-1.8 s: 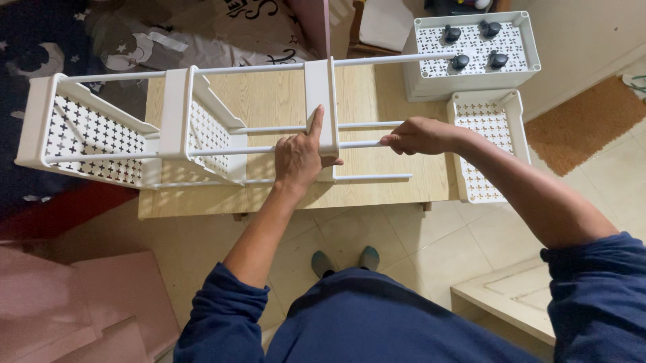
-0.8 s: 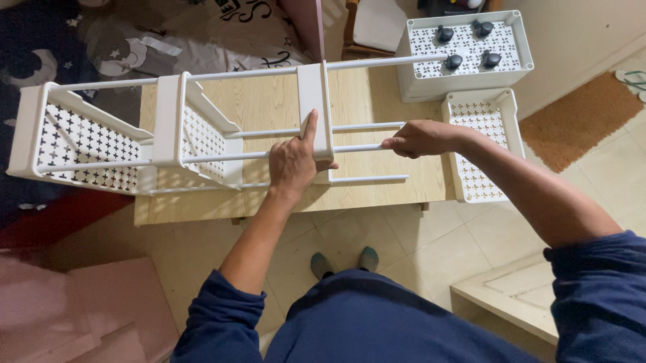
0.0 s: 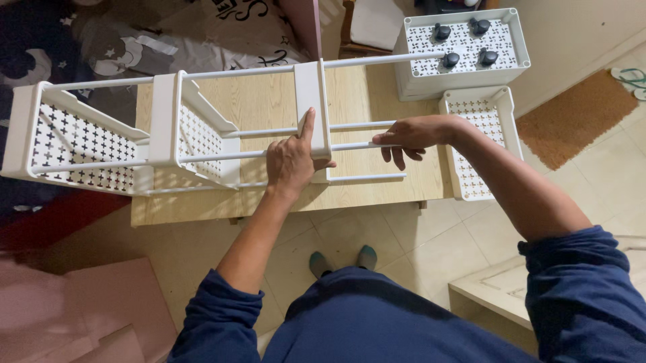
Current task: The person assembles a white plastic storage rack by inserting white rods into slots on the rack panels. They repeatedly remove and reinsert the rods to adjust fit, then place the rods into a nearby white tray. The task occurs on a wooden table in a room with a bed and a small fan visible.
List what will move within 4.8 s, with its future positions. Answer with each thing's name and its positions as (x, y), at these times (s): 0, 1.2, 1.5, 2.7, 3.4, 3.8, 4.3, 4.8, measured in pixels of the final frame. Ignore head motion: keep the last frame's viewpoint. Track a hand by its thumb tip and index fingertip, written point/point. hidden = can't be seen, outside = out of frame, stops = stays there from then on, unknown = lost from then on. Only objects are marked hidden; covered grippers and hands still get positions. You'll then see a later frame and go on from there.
white plastic tiered storage rack: (192, 131) (193, 134) (191, 134) (190, 135) (186, 148) stops
white rod: (395, 143) (395, 143) (393, 145) (393, 144) (387, 150) (398, 154) (436, 172) (471, 184)
left hand: (339, 171)/(307, 109) (340, 171)/(307, 110) (339, 170)/(306, 111) (337, 172)/(305, 110) (371, 160)/(361, 145) (393, 143)/(395, 142) (436, 161)/(431, 152) (470, 171)/(464, 165)
right hand: (374, 140)/(395, 162) (389, 141)/(403, 156) (393, 150)/(393, 145) (399, 152)/(403, 146) (409, 167)/(409, 157) (422, 187)/(419, 175) (448, 216)/(450, 210) (478, 231)/(481, 224)

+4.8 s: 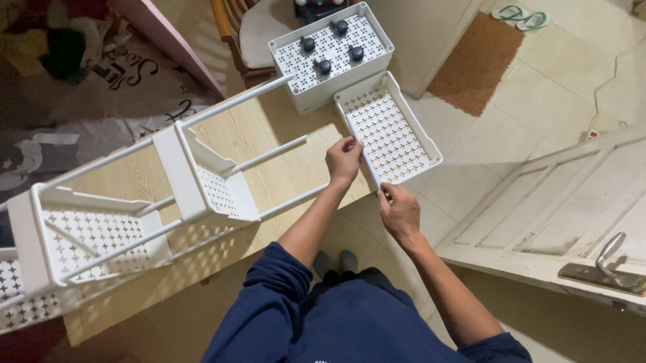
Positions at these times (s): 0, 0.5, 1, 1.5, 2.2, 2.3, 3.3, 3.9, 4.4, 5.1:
white rod: (363, 153) (388, 130) (400, 117) (401, 114) (402, 113) (402, 113) (400, 104) stops
left hand: (361, 142)/(356, 138) (387, 127)/(382, 117) (395, 115)/(385, 109) (395, 113)/(389, 108) (400, 110)/(393, 108) (400, 110)/(394, 108) (394, 137)/(387, 131) (341, 170)/(336, 162) (264, 187)/(257, 179) (188, 183)/(173, 176)
right hand: (380, 193)/(381, 185) (405, 163)/(406, 160) (419, 141)/(420, 140) (419, 138)/(417, 138) (416, 140)/(414, 136) (416, 140)/(414, 134) (426, 146)/(427, 137) (388, 155)/(390, 142) (318, 148)/(318, 135) (239, 160)/(237, 148)

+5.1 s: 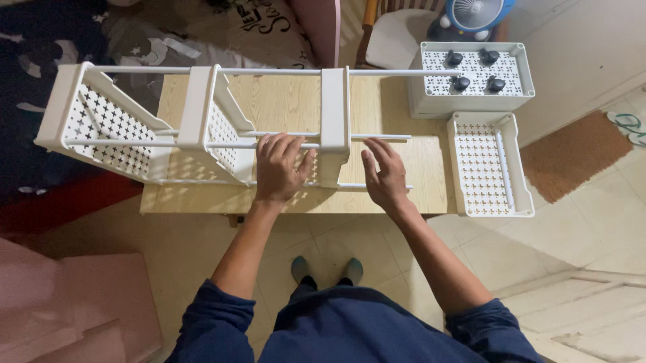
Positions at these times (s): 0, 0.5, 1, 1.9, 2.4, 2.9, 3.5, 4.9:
white plastic tiered storage rack: (215, 126) (220, 124) (219, 131) (227, 125) (237, 118) (235, 132) (240, 138) (235, 131)
white rod: (371, 187) (371, 187) (371, 187) (371, 187) (371, 187) (371, 187) (371, 187) (394, 176)
left hand: (313, 150)/(301, 138) (316, 144)/(302, 137) (316, 115)/(303, 112) (317, 146)/(313, 130) (325, 175)/(307, 189) (330, 175)/(310, 189) (330, 171)/(309, 185) (341, 183)/(320, 176)
right hand: (365, 152)/(366, 140) (348, 142)/(350, 153) (341, 144)/(335, 147) (341, 116)/(334, 129) (340, 93)/(337, 107) (335, 94)/(335, 110) (332, 99)/(331, 110) (353, 174)/(369, 180)

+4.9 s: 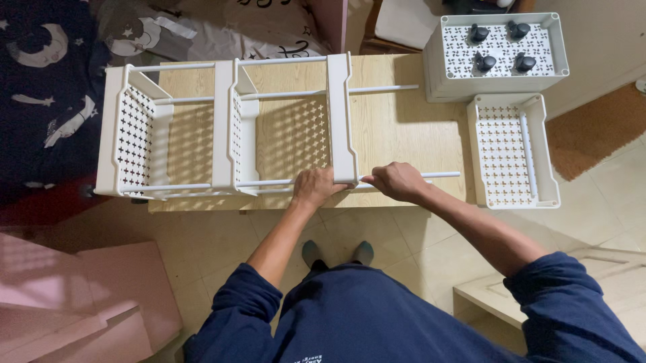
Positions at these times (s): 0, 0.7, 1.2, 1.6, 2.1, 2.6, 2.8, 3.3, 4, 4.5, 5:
right hand: (366, 179)/(383, 184) (367, 177)/(393, 188) (370, 184)/(388, 183) (382, 176)/(404, 194) (384, 183)/(402, 184) (384, 173)/(399, 192) (380, 177)/(403, 191) (382, 184)/(399, 183) (380, 178)/(404, 191) (385, 182)/(398, 186) (385, 179)/(411, 191)

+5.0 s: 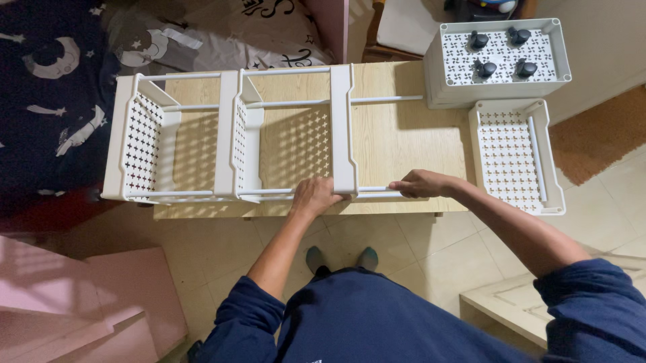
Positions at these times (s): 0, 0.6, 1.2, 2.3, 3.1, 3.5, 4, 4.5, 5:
white plastic tiered storage rack: (238, 137) (236, 137) (238, 136) (237, 137) (236, 136) (235, 137) (225, 142) stops
white rod: (410, 188) (410, 188) (410, 189) (408, 190) (409, 190) (418, 193) (399, 175) (406, 168) (426, 176)
left hand: (348, 200)/(333, 193) (349, 199)/(332, 190) (346, 200)/(333, 192) (348, 199)/(331, 191) (346, 201)/(330, 192) (345, 199)/(333, 189) (359, 175)/(334, 153) (400, 157)/(400, 158) (421, 156)/(421, 158)
right hand: (389, 186)/(415, 198) (392, 183)/(401, 189) (388, 191)/(405, 198) (386, 191)/(401, 198) (394, 185)/(410, 202) (408, 196)/(415, 197) (414, 189)/(412, 187) (418, 192)/(413, 192) (438, 215)/(437, 211)

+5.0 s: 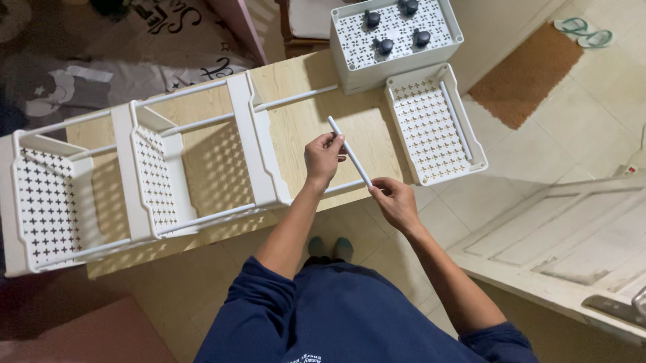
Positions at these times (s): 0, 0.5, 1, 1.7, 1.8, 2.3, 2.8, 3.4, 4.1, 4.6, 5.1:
white rod: (350, 153) (400, 150) (458, 127) (464, 111) (462, 112) (465, 113) (467, 110) stops
left hand: (341, 136)/(344, 137) (396, 130)/(395, 130) (454, 111)/(451, 113) (455, 102)/(450, 102) (453, 103)/(448, 102) (457, 102)/(449, 102) (458, 103)/(452, 100) (464, 134)/(457, 126) (383, 163)/(376, 155) (298, 177)/(293, 167) (284, 185)/(269, 177)
right hand: (372, 188)/(372, 185) (411, 185)/(413, 181) (474, 158)/(473, 156) (478, 135)/(479, 135) (479, 135)/(477, 137) (476, 139)/(476, 133) (479, 135)/(479, 129) (482, 146)/(485, 137) (435, 150)/(436, 141) (366, 150)/(370, 141) (327, 156)/(327, 149)

